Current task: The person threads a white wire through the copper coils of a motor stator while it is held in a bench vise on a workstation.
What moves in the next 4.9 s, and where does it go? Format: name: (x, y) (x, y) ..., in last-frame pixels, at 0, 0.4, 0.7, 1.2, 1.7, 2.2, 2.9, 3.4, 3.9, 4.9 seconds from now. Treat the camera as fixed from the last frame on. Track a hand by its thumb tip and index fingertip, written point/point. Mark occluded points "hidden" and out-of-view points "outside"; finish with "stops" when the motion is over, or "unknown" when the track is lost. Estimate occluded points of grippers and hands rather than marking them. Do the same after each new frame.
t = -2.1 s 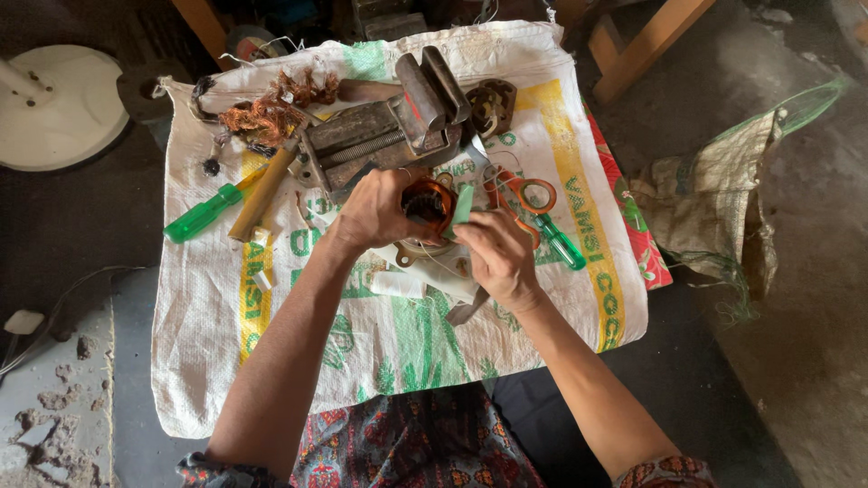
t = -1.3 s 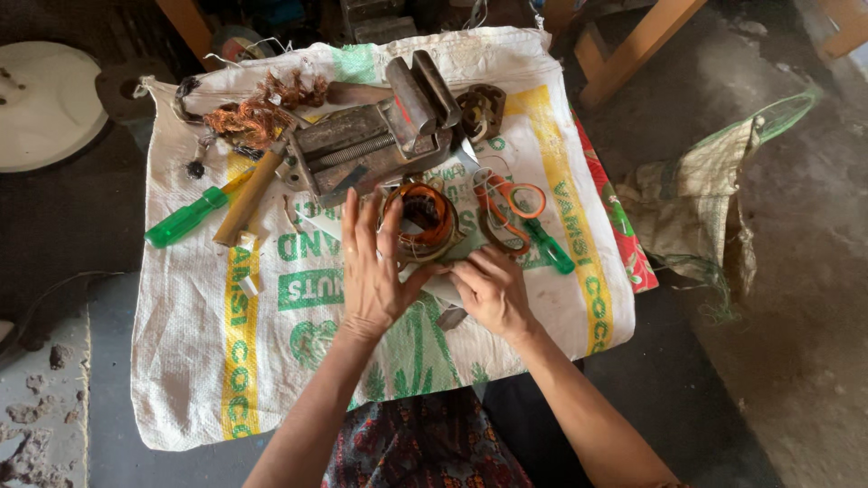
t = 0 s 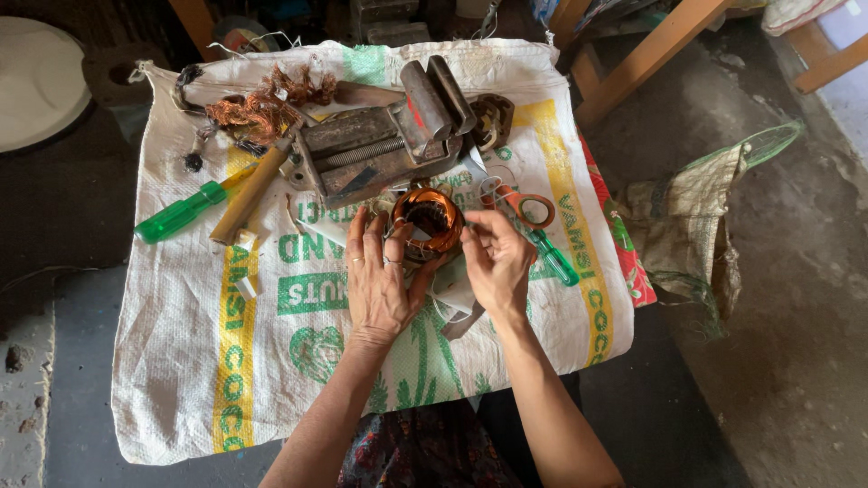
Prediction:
left hand: (430, 266)/(404, 220) (436, 262)/(404, 217) (433, 263)/(404, 218) (432, 267)/(406, 218) (432, 267)/(404, 220) (426, 260)/(420, 229) (423, 256)/(416, 228) (433, 265)/(408, 220) (434, 260)/(388, 207) (436, 263)/(389, 206)
right hand: (463, 228)/(464, 214) (462, 228)/(463, 219) (464, 226)/(464, 217) (458, 230)/(461, 219) (458, 229)/(464, 221) (467, 239)/(464, 226) (444, 253)/(457, 238) (444, 250)/(454, 235) (425, 253)/(426, 191) (415, 238)/(429, 184)

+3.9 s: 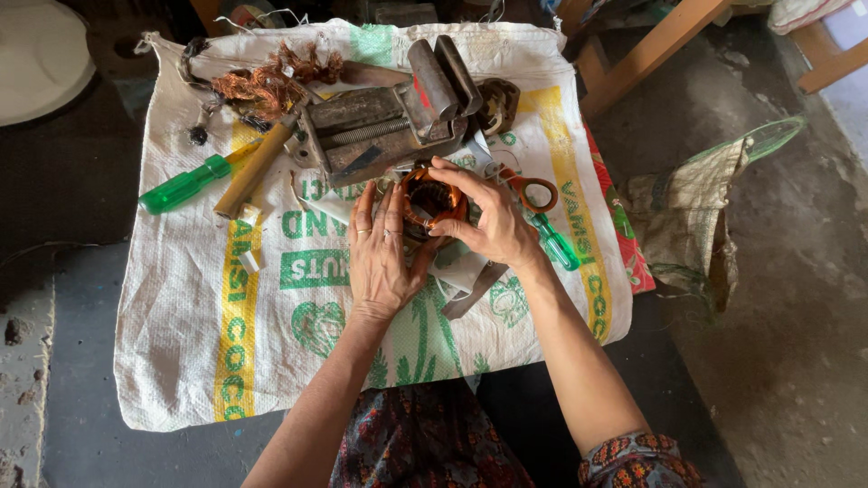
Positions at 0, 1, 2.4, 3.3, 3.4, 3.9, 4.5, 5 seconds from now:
small pale green strip: hidden hidden (466, 223) (467, 217) (473, 208) (468, 211) (466, 209) (472, 197)
right hand: (430, 232)/(433, 170) (421, 216)/(436, 163) (495, 212)/(486, 215) (497, 202)/(484, 205) (506, 194)/(492, 197) (501, 195)/(486, 198) (494, 193)/(481, 199) (480, 189)/(472, 190)

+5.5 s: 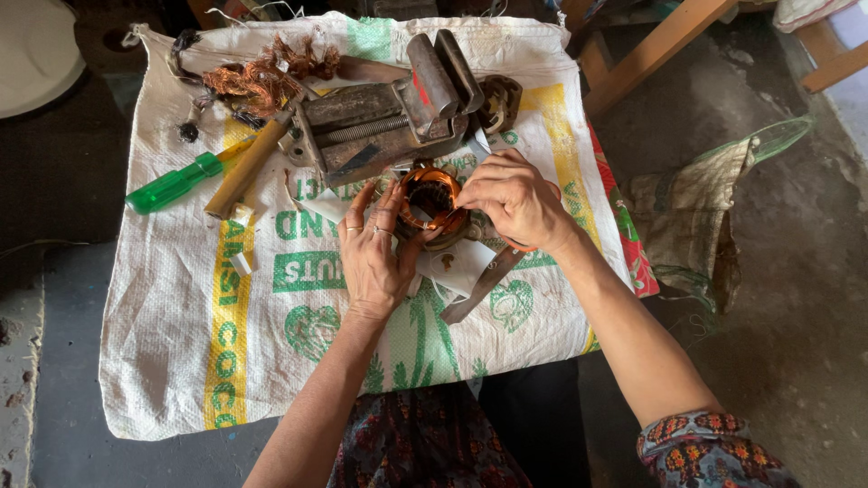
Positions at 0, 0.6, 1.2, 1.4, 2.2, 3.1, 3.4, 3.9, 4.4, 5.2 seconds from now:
small pale green strip: (465, 207) (457, 217) (453, 221) (452, 222) hidden hidden hidden hidden hidden hidden
left hand: (431, 233)/(397, 182) (432, 233)/(410, 187) (430, 227)/(426, 215) (430, 226)/(424, 218) (436, 231)/(427, 218) (436, 237)/(447, 214) (435, 240)/(454, 216) (441, 244)/(444, 228) (440, 246)/(448, 224) (447, 244)/(447, 226)
right hand: (473, 200)/(463, 203) (486, 205)/(466, 210) (468, 208)/(455, 206) (478, 207)/(460, 211) (466, 211)/(456, 215) (464, 211)/(460, 205) (481, 195)/(482, 185) (472, 205)/(472, 201) (479, 210)/(467, 212) (468, 207)/(457, 215)

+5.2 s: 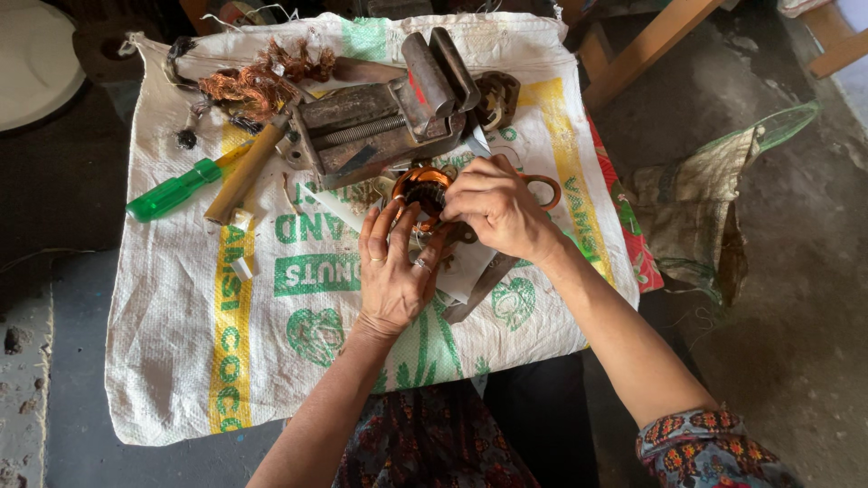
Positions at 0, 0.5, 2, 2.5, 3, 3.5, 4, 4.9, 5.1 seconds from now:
left hand: (440, 247)/(439, 229) (437, 231)/(435, 219) (433, 237)/(438, 220) (437, 243)/(439, 224) (437, 220)/(432, 214) (432, 224)/(429, 213) (419, 229)/(426, 191) (429, 226)/(424, 218) (414, 224)/(415, 218)
right hand: (461, 209)/(450, 217) (466, 213)/(446, 214) (472, 188)/(460, 181) (454, 189)/(456, 162) (447, 187)/(451, 184) (443, 205)/(453, 183) (442, 203)/(459, 201) (440, 218)/(442, 209) (440, 218)/(444, 212)

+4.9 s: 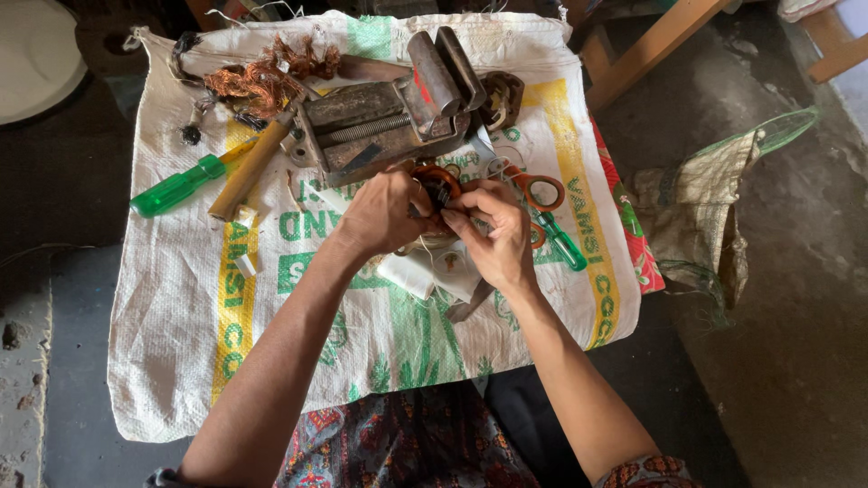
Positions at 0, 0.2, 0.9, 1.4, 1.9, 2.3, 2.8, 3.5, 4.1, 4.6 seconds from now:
white wire: (426, 252) (426, 252) (426, 252) (426, 252) (426, 252) (426, 252) (426, 252) (426, 252) (440, 240) (460, 254)
left hand: (435, 224)/(431, 216) (421, 222)/(421, 216) (428, 223)/(423, 218) (453, 219)/(438, 193) (453, 217)/(424, 200) (447, 213)/(425, 201) (431, 229)/(431, 220) (372, 220)/(383, 162) (426, 244)/(430, 212) (423, 239)/(425, 219)
right hand: (448, 216)/(450, 207) (447, 216)/(451, 210) (448, 217)/(452, 211) (478, 199)/(474, 187) (462, 194)/(461, 181) (460, 192)/(461, 177) (445, 206)/(460, 179) (419, 258)/(439, 255) (444, 246)/(447, 249) (453, 181)/(456, 200)

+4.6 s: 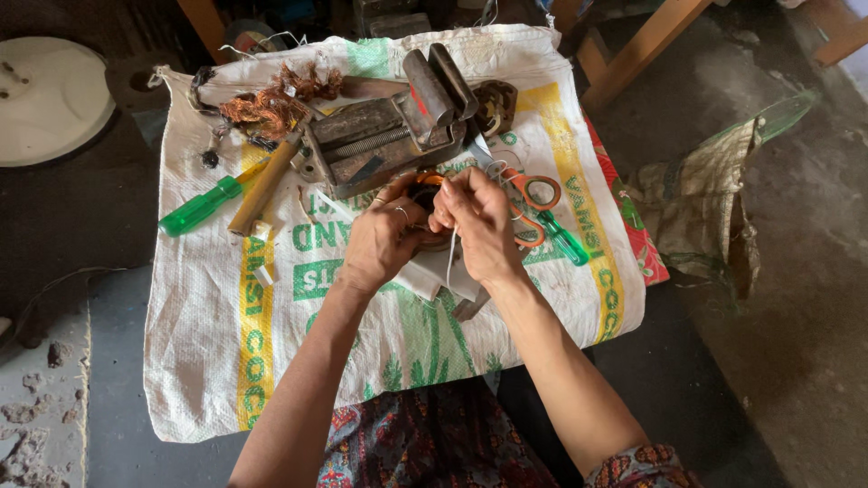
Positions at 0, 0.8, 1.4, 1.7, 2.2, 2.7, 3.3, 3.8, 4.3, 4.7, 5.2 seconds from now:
white wire: (452, 245) (457, 262) (478, 244) (476, 244) (473, 250) (460, 231) (470, 231) (470, 231) (470, 231) (470, 231) hidden
green-handled screwdriver: (562, 239) (562, 239) (562, 239) (562, 239) (562, 239) (562, 239) hidden hidden (575, 260) (583, 200) (415, 290)
right hand: (447, 183)/(451, 201) (460, 220)/(462, 230) (477, 177)/(483, 194) (479, 181)/(487, 200) (479, 203)/(488, 220) (479, 209)/(480, 222) (543, 217)/(560, 192) (527, 219)/(542, 210) (552, 204)/(551, 190) (566, 206)/(571, 178) (403, 272)/(388, 254)

